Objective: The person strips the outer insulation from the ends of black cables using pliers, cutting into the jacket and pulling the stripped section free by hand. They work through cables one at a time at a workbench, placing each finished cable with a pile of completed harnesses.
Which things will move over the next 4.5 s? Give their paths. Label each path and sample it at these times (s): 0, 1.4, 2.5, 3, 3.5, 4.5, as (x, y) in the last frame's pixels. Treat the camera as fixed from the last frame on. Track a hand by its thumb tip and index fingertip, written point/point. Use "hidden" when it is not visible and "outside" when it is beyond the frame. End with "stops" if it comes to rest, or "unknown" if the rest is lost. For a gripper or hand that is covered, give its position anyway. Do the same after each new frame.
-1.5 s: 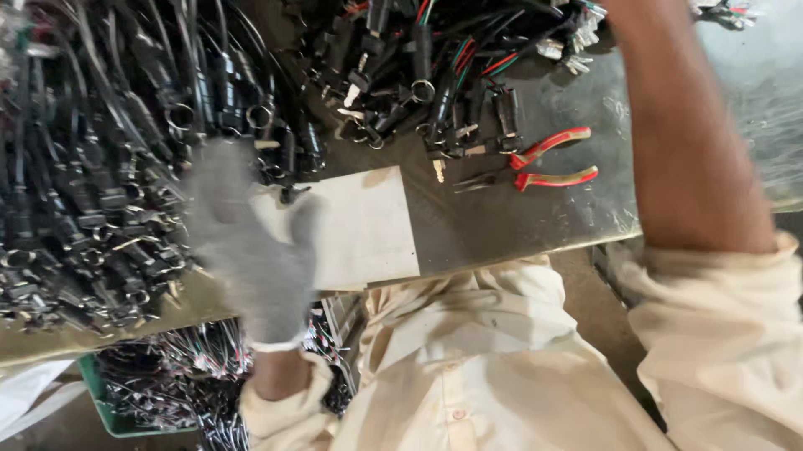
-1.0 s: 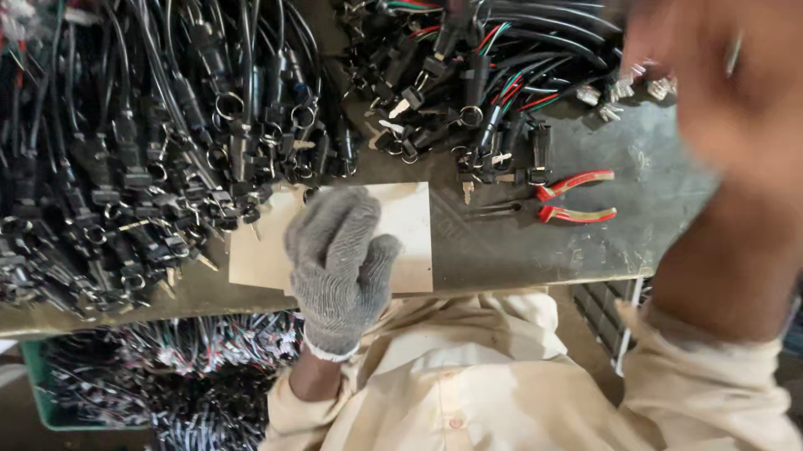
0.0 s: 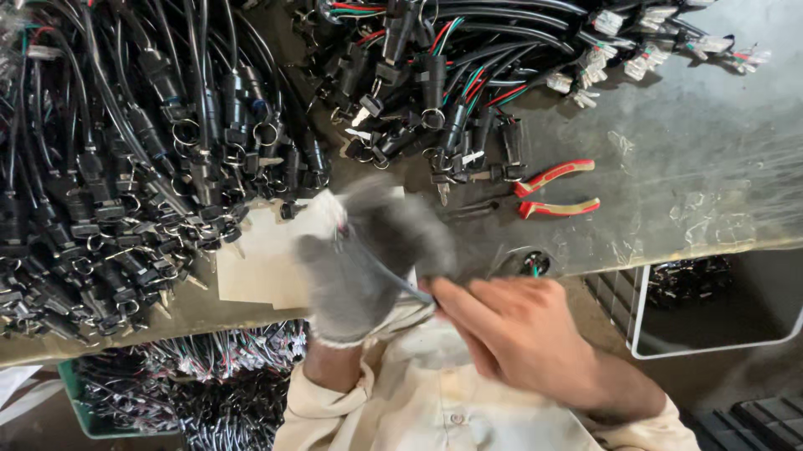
red and yellow pliers: (527, 198) (527, 198) (527, 198) (527, 198) (527, 198) (561, 212)
black cable with key switch: (408, 288) (409, 182) (364, 219) (415, 180) (401, 308) (543, 225)
left hand: (358, 246)/(397, 230) (452, 259)/(459, 228) (474, 261)/(455, 232) (485, 273)/(475, 221) (480, 336)/(494, 310) (469, 287)/(478, 257)
right hand: (450, 313)/(434, 285) (459, 274)/(453, 234) (472, 258)/(476, 225) (490, 264)/(473, 258) (491, 324)/(446, 288) (515, 237)/(531, 209)

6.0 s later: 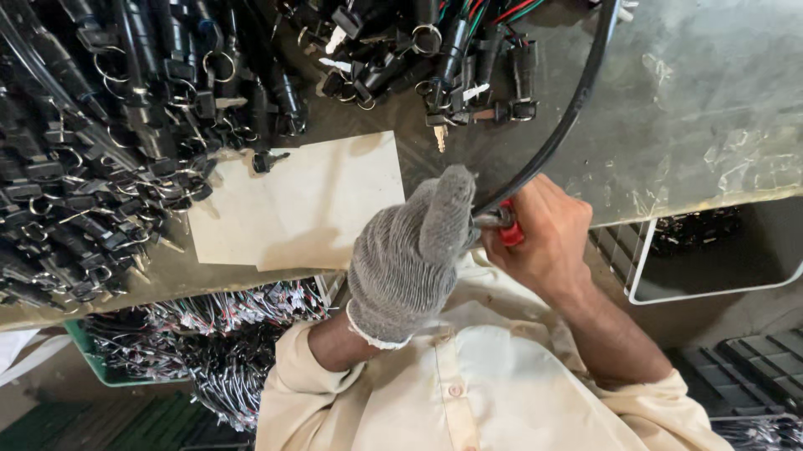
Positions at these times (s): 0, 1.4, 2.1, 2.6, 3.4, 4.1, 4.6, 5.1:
red and yellow pliers: (507, 223) (554, 123) stops
black cable with key switch: hidden hidden (547, 159) (426, 242) (602, 245) (329, 207) (392, 108) (388, 129)
left hand: (454, 233)/(455, 173) (377, 164)/(328, 100) (422, 205)/(433, 169) (334, 183)/(385, 160) (520, 303)/(534, 269) (463, 226)/(436, 177) (475, 221)/(458, 159) (483, 242)/(495, 185)
right hand: (487, 224)/(500, 194) outside (531, 207)/(498, 219) (438, 247)/(450, 227) outside/(780, 190) (488, 215)/(481, 162) (494, 206)/(484, 169) (483, 221)/(453, 206)

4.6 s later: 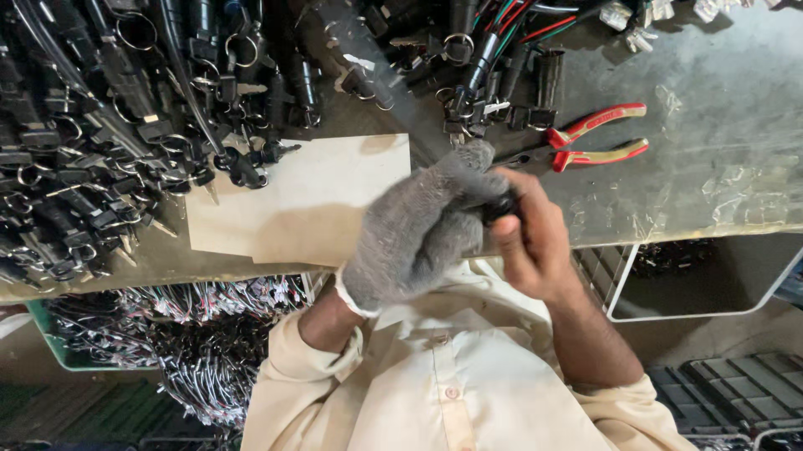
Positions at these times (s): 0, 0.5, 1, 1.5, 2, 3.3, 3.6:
red and yellow pliers: (562, 149) (562, 149) (562, 149) (554, 172) (522, 218) (501, 232) (514, 228)
black cable with key switch: (408, 119) (402, 139) (463, 100) (560, 139) (590, 168) (562, 147) (622, 210)
left hand: (480, 237)/(470, 176) (486, 257)/(503, 205) (499, 237)/(506, 191) (471, 224)/(480, 194) (477, 254)/(484, 184) (464, 229)/(475, 179) (493, 304)/(516, 219)
right hand: (498, 223)/(489, 185) (484, 236)/(456, 218) (506, 222)/(505, 179) (523, 194)/(574, 151) (480, 213)/(521, 195) (484, 236)/(501, 203) (458, 215)/(502, 213)

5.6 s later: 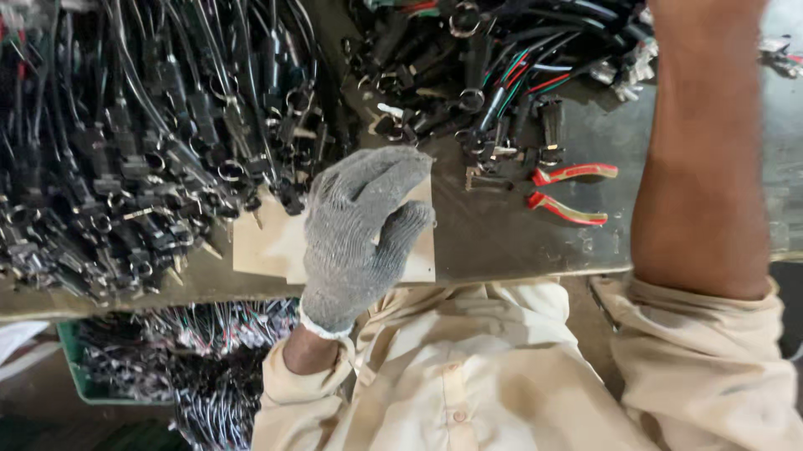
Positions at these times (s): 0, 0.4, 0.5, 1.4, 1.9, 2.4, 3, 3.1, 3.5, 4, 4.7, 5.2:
black cable with key switch: hidden hidden hidden (656, 119) (600, 248) (459, 233) (417, 223) (496, 256) (593, 287) (478, 150) (392, 254) (389, 236)
left hand: (430, 213)/(422, 164) (445, 193)/(444, 148) (449, 165)/(450, 119) (513, 167)/(487, 38) (525, 320)/(552, 316) (496, 231)/(513, 220) (480, 248)/(500, 244) (521, 300)/(547, 276) (574, 317)/(562, 269) (489, 231)/(505, 208) (491, 258)/(483, 235) (507, 243)/(495, 210)

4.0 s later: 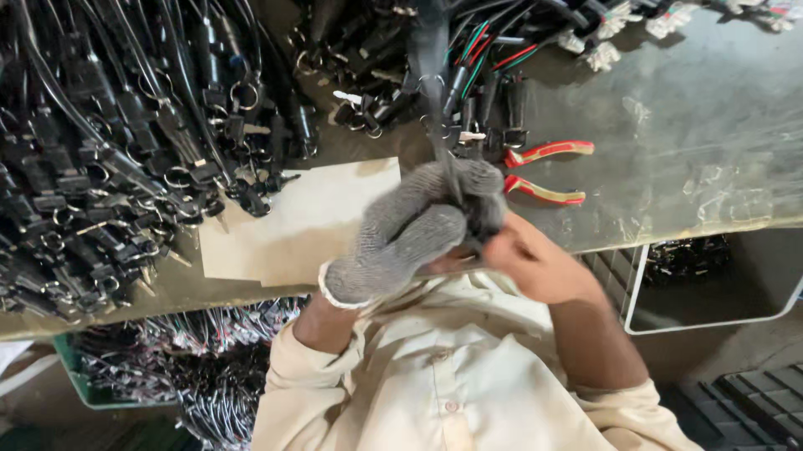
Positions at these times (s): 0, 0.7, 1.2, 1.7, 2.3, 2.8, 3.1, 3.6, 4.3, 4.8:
red and yellow pliers: (517, 170) (517, 170) (517, 170) (517, 170) (517, 170) (517, 170) (517, 186) (505, 223) (502, 236) (502, 246)
black cable with key switch: (439, 138) (357, 255) (353, 236) (360, 188) (348, 249) (435, 109) (517, 146) (576, 188) (563, 163) (569, 174)
left hand: (455, 226)/(470, 200) (460, 253)/(450, 230) (477, 235)/(463, 201) (476, 233)/(462, 196) (485, 292)/(497, 260) (458, 211)/(472, 176) (456, 229)/(465, 206) (465, 250)/(469, 193) (477, 266)/(461, 199) (457, 258)/(456, 205)
right hand: (500, 205)/(485, 170) (489, 225)/(485, 191) (482, 233)/(486, 196) (492, 232)/(477, 232) (477, 285)/(439, 241) (470, 243)/(513, 167) (496, 205)/(540, 160) (471, 221)/(499, 201) (475, 238)/(497, 214) (493, 247)/(499, 224)

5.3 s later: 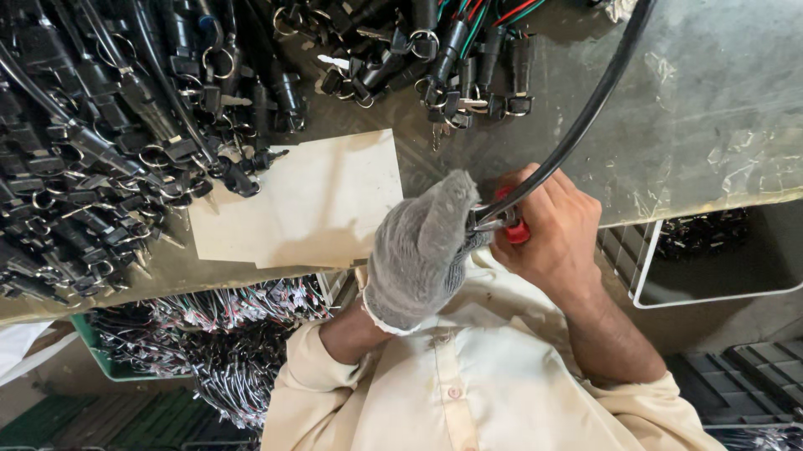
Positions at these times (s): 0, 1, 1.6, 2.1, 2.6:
red and yellow pliers: (511, 217) (514, 224) (509, 203) (540, 187) (534, 205)
black cable with key switch: (577, 132) (615, 182) (610, 164) (622, 189) (631, 187)
left hand: (461, 234)/(460, 182) (490, 283)/(500, 206) (487, 262)/(503, 173) (491, 280)/(514, 185) (499, 275)/(519, 181)
right hand: (501, 220)/(504, 197) (462, 217)/(492, 194) (485, 206)/(494, 161) (501, 194)/(515, 162) (501, 183)/(515, 166)

